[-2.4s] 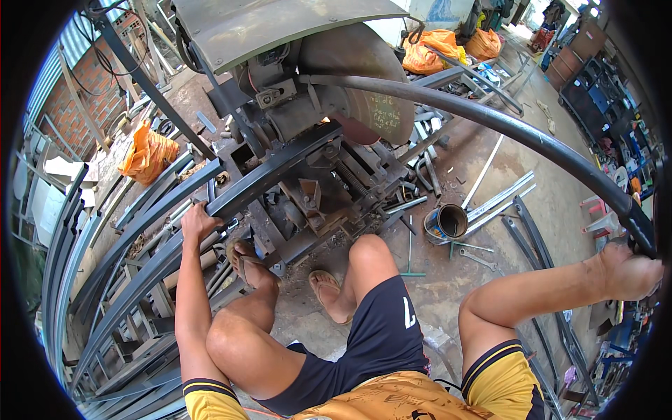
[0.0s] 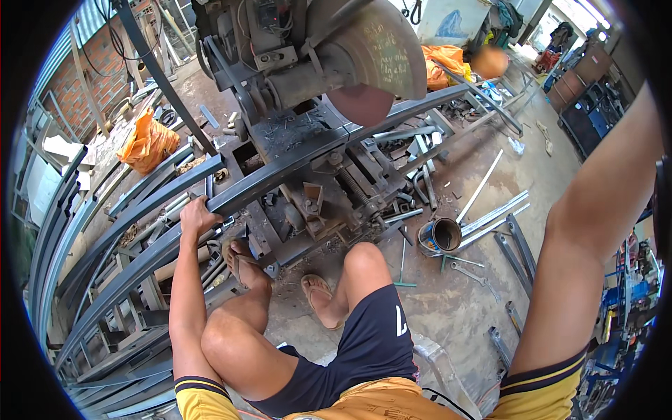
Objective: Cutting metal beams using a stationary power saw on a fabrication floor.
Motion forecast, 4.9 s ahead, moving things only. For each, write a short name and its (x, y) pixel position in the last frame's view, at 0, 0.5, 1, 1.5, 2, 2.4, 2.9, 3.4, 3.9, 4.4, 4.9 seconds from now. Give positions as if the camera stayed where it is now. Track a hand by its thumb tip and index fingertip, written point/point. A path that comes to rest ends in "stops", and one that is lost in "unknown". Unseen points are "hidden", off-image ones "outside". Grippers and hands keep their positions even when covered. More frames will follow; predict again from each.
short dark square steel tube: hidden hidden hidden hidden (431, 151) (457, 189) (442, 206) stops

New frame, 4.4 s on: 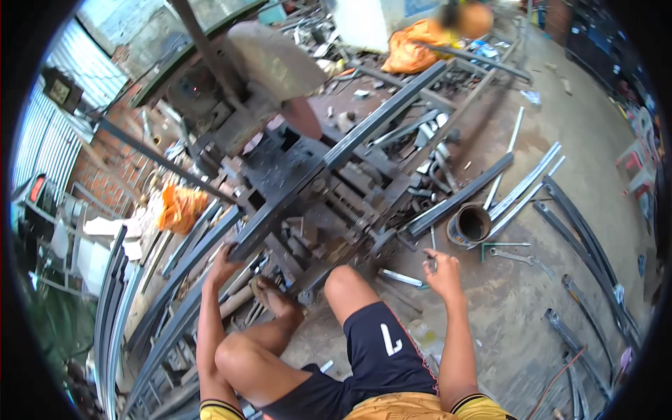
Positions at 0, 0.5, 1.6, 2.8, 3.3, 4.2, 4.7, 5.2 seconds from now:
left hand: (242, 264)/(233, 246) (232, 289)/(232, 256) (234, 309)/(233, 283) (235, 306)/(232, 282) (258, 311)/(254, 287) (262, 322)/(259, 302) (257, 328)/(257, 304) (270, 296)/(269, 279)
right hand: (423, 265)/(424, 252) (426, 259)/(426, 248) (416, 267)/(416, 254) (426, 262)/(426, 250) (433, 252)/(431, 241) (418, 234)/(419, 228) (395, 223)/(396, 216) (381, 203)/(381, 195)

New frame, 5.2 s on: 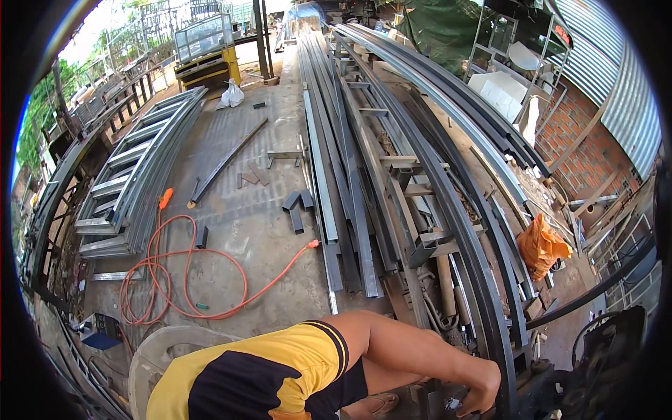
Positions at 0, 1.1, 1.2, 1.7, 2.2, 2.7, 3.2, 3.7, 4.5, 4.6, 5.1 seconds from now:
left hand: (460, 413)/(471, 412) (447, 404)/(464, 399) (447, 407)/(464, 401) (448, 401)/(462, 396) (449, 407)/(458, 397) (446, 408)/(453, 398) (448, 412)/(457, 403) stops

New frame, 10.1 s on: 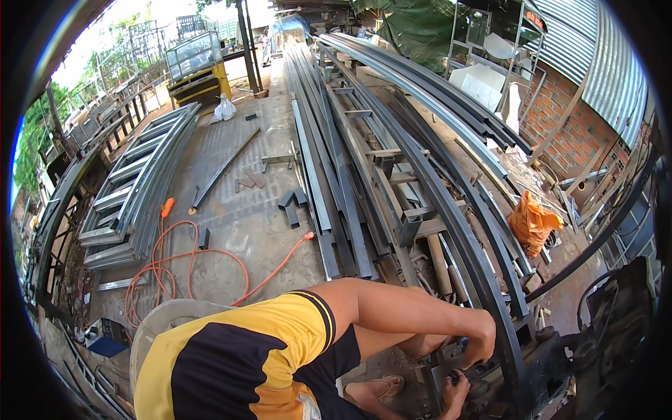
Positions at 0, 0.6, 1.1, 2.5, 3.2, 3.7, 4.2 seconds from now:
right hand: (451, 376)/(456, 370) (450, 376)/(455, 369) (450, 376)/(455, 369) (456, 365)/(464, 358) (448, 343)/(457, 335) (430, 367)/(439, 360) (423, 363)/(426, 357)

